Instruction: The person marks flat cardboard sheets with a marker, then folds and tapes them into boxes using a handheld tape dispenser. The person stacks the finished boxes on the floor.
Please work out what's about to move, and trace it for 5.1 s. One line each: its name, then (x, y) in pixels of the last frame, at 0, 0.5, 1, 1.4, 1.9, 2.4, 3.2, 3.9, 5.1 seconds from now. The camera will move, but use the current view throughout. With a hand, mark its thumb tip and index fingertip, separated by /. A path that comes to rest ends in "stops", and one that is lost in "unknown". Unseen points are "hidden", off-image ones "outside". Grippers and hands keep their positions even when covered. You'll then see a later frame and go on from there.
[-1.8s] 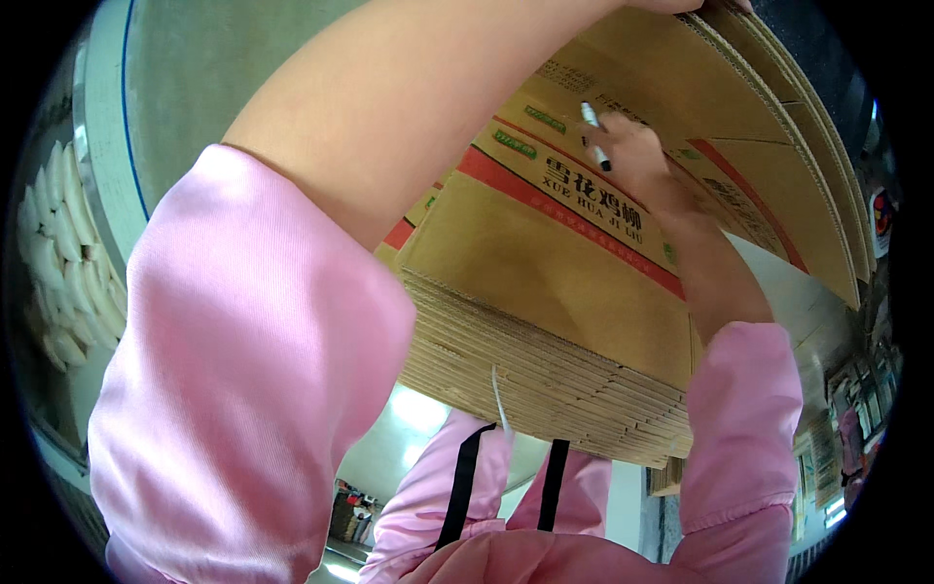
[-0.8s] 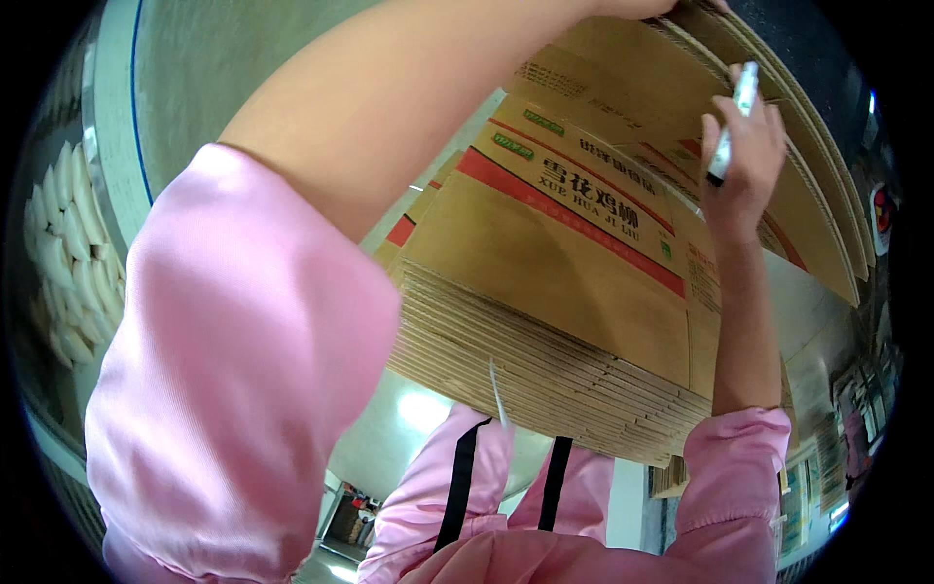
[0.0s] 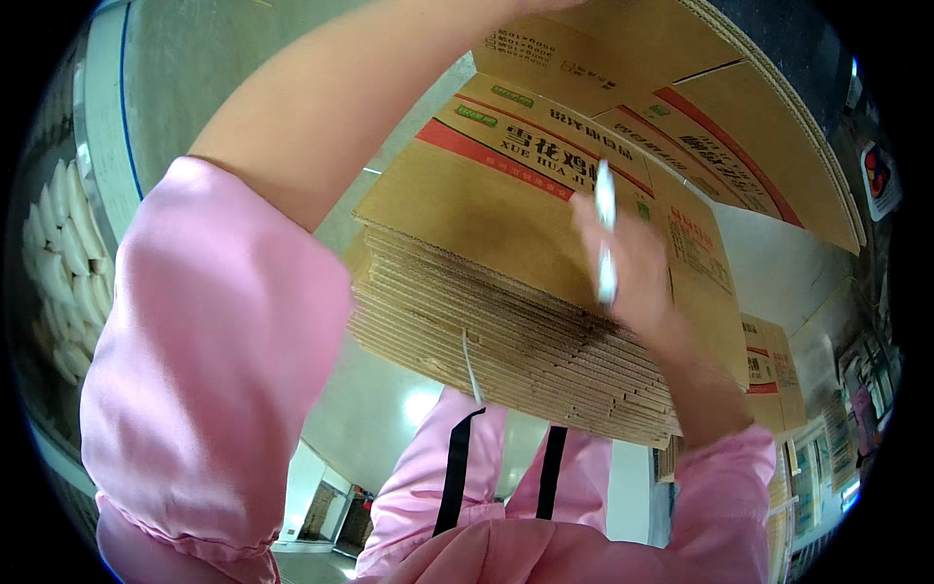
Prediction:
white marker pen: (606, 231) (591, 93) (536, 90) (538, 84) (691, 80) (594, 250) (577, 104) (525, 94) (597, 370)
left hand: outside outside outside outside outside outside outside outside/(680, 3) (570, 284)/(638, 269)
right hand: (579, 250)/(571, 220) (597, 106)/(585, 86) (536, 84)/(525, 70) (540, 88)/(522, 70) (666, 86)/(670, 66) (576, 257)/(569, 234) (588, 123)/(576, 99) (517, 83)/(511, 68) (588, 376)/(588, 354)

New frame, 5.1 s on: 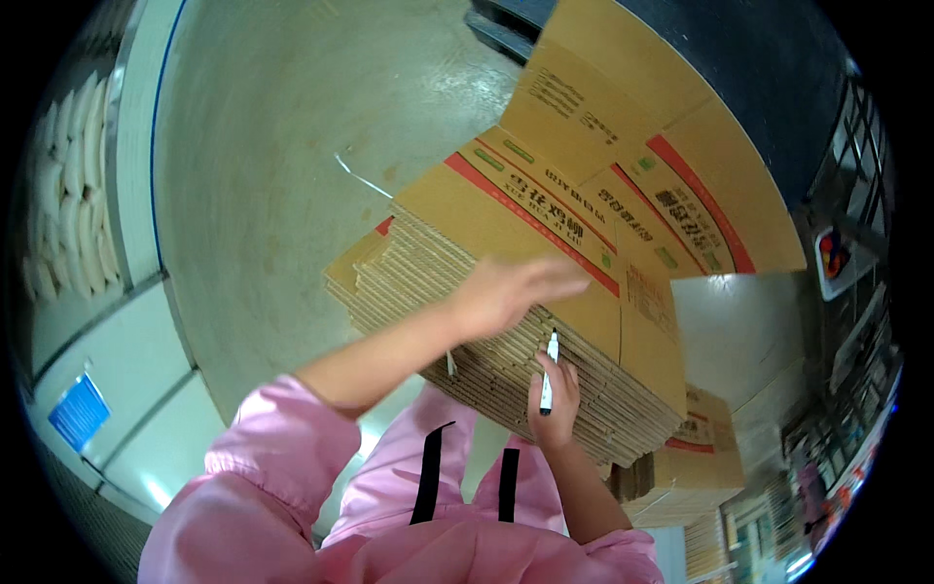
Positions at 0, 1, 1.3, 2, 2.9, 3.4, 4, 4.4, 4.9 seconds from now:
white marker pen: (549, 371) (566, 146) (553, 96) (564, 229) outside outside hidden hidden hidden
large stack of flat cartons: (511, 336) (502, 322) (506, 319) (521, 332) (642, 187) stops
left hand: (536, 288)/(587, 280) (419, 275)/(426, 258) (421, 286)/(429, 271) (407, 269)/(415, 257) outside unknown
right hand: (540, 377)/(542, 354) (561, 151)/(558, 135) (553, 105)/(546, 89) (553, 241)/(552, 217) outside outside unknown

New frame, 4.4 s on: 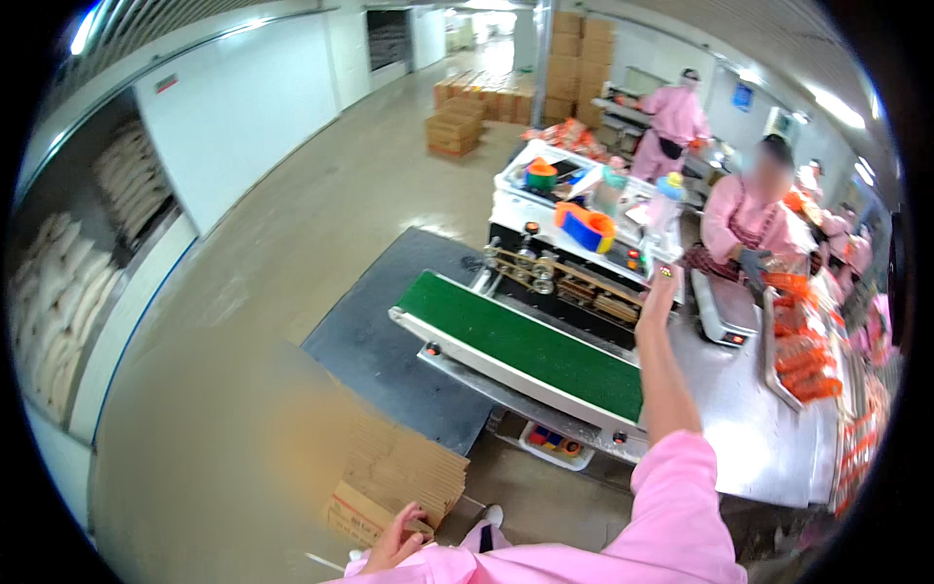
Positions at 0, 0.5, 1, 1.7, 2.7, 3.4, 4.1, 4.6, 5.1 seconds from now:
orange and blue tape dispenser: (585, 226) (571, 221) (390, 489) (384, 549) (351, 536) (362, 510) (292, 484) (246, 430) (271, 398)
small bundle of flat cartons: hidden hidden hidden hidden (349, 482) (307, 518) (266, 482) (249, 395) (263, 375)
left hand: (417, 536)/(410, 504) (416, 542)/(415, 527) (329, 570)/(332, 556) (288, 517)/(286, 503) (316, 445)/(317, 431) (264, 504)/(288, 499) (227, 444)/(239, 450) (228, 331)/(241, 341) (240, 330)/(258, 332)
right hand: (646, 271)/(651, 268) (578, 242)/(583, 234) (389, 498)/(390, 496) (379, 555)/(381, 558) (340, 541)/(345, 543) (343, 517)/(361, 522) (279, 485)/(289, 496) (234, 426)/(241, 436) (258, 393)/(265, 403)

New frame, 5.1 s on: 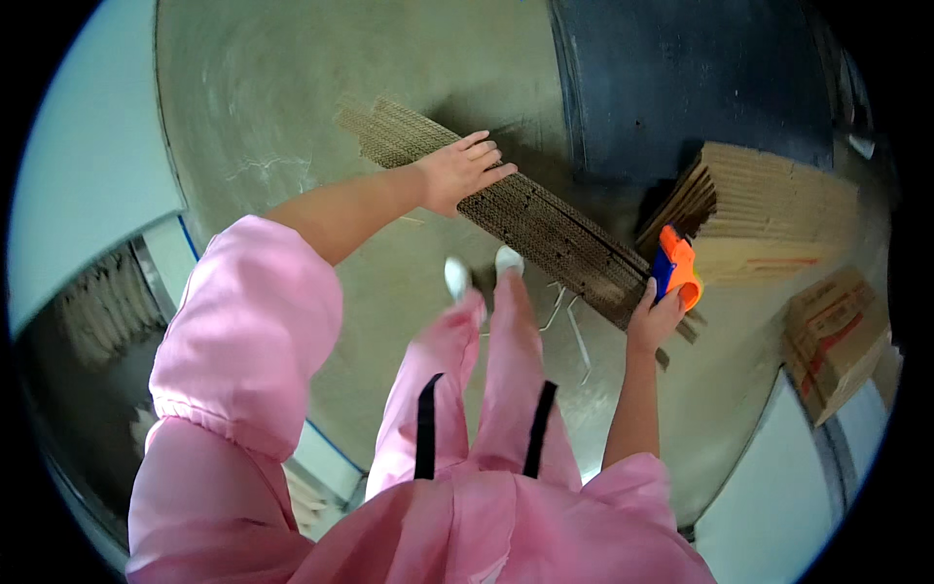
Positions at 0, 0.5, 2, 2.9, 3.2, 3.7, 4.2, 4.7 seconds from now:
orange and blue tape dispenser: (676, 269) (643, 332) (490, 260) (585, 400) (547, 336) (436, 279) (428, 264) (423, 270)
small bundle of flat cartons: (525, 219) (530, 202) (605, 268) stops
printed cardboard box: hidden hidden (494, 216) (450, 238) (411, 233) (402, 233) stops
left hand: (458, 210)/(516, 168) (536, 152)/(616, 153) (444, 142)/(466, 126) (339, 165)/(315, 140) (319, 160)/(322, 142) (387, 195)/(418, 158) (328, 213)/(379, 207) (368, 196)/(364, 146)
right hand: (650, 283)/(668, 284) (622, 337)/(645, 345) (463, 266)/(477, 271) (547, 389)/(560, 398) (519, 343)/(537, 350) (417, 289)/(434, 296) (407, 278)/(423, 280) (399, 280)/(422, 286)

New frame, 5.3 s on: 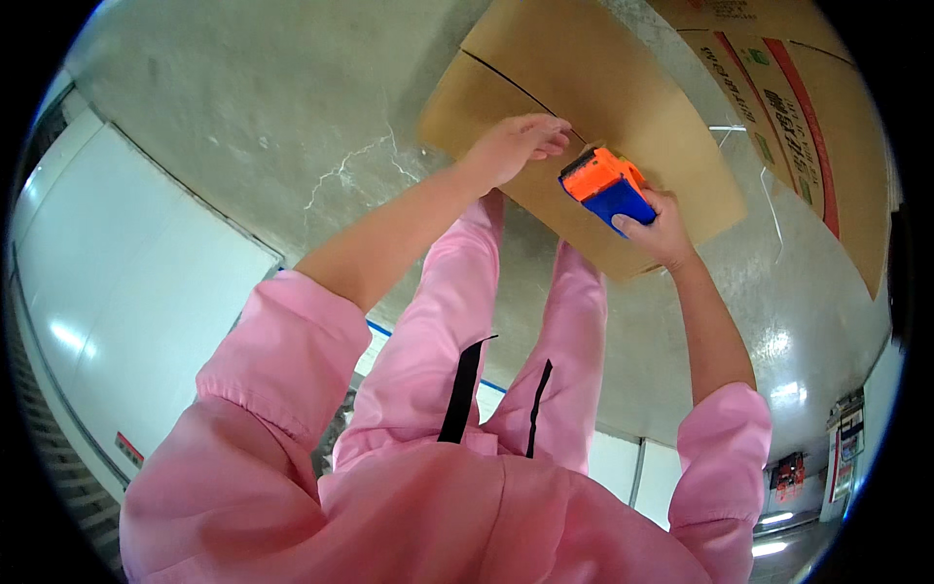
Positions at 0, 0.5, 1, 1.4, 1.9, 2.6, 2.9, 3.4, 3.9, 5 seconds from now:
orange and blue tape dispenser: (609, 190) (604, 207) (596, 191) (570, 160) (557, 143) (662, 265) (671, 225) (681, 105) hidden (791, 138)
printed cardboard box: (576, 131) (576, 131) (576, 131) (576, 131) (594, 139) (565, 150) (566, 152) (426, 106) outside outside
left hand: (555, 129)/(570, 134) (592, 154)/(588, 169) (544, 133)/(553, 141) (421, 32)/(426, 30) (506, 28)/(495, 19) (496, 16)/(471, 35) (481, 20)/(451, 40) (196, 178)/(222, 159) outside/(289, 11) outside
right hand: (616, 223)/(625, 213) (618, 239)/(620, 214) (610, 228)/(619, 217) (581, 190)/(603, 192) (555, 167)/(581, 178) (679, 226)/(671, 228) (691, 228)/(682, 216) (637, 129)/(631, 131) unknown

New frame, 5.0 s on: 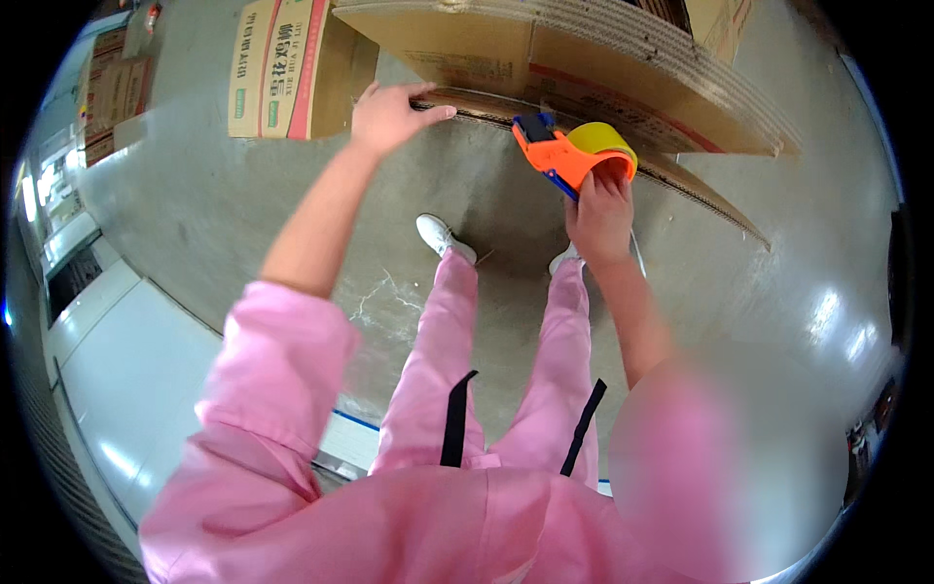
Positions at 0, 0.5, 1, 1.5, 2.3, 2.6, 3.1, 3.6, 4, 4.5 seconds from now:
orange and blue tape dispenser: (575, 155) (547, 199) (496, 213) (731, 271) (612, 230) (584, 223) (526, 244) (521, 246) (491, 233) (653, 321)
printed cardboard box: (584, 139) (551, 166) (507, 205) (482, 243) (519, 219) (505, 227) (491, 220) (491, 220) (498, 220) (507, 231)
left hand: (457, 111)/(437, 83) (437, 123)/(414, 116) (384, 203)/(357, 205) (370, 235)/(367, 191) (467, 228)/(494, 178) (461, 217)/(417, 178) (478, 223)/(479, 204) (437, 196)/(437, 198) (426, 166)/(414, 160) (419, 159)/(407, 165)
right hand: (574, 196)/(586, 168) (554, 243)/(555, 229) (485, 255)/(500, 242) (682, 286)/(698, 283) (594, 269)/(616, 249) (573, 246)/(594, 234) (528, 266)/(541, 255) (520, 262)/(542, 252) (487, 244)/(514, 240) (643, 316)/(659, 324)

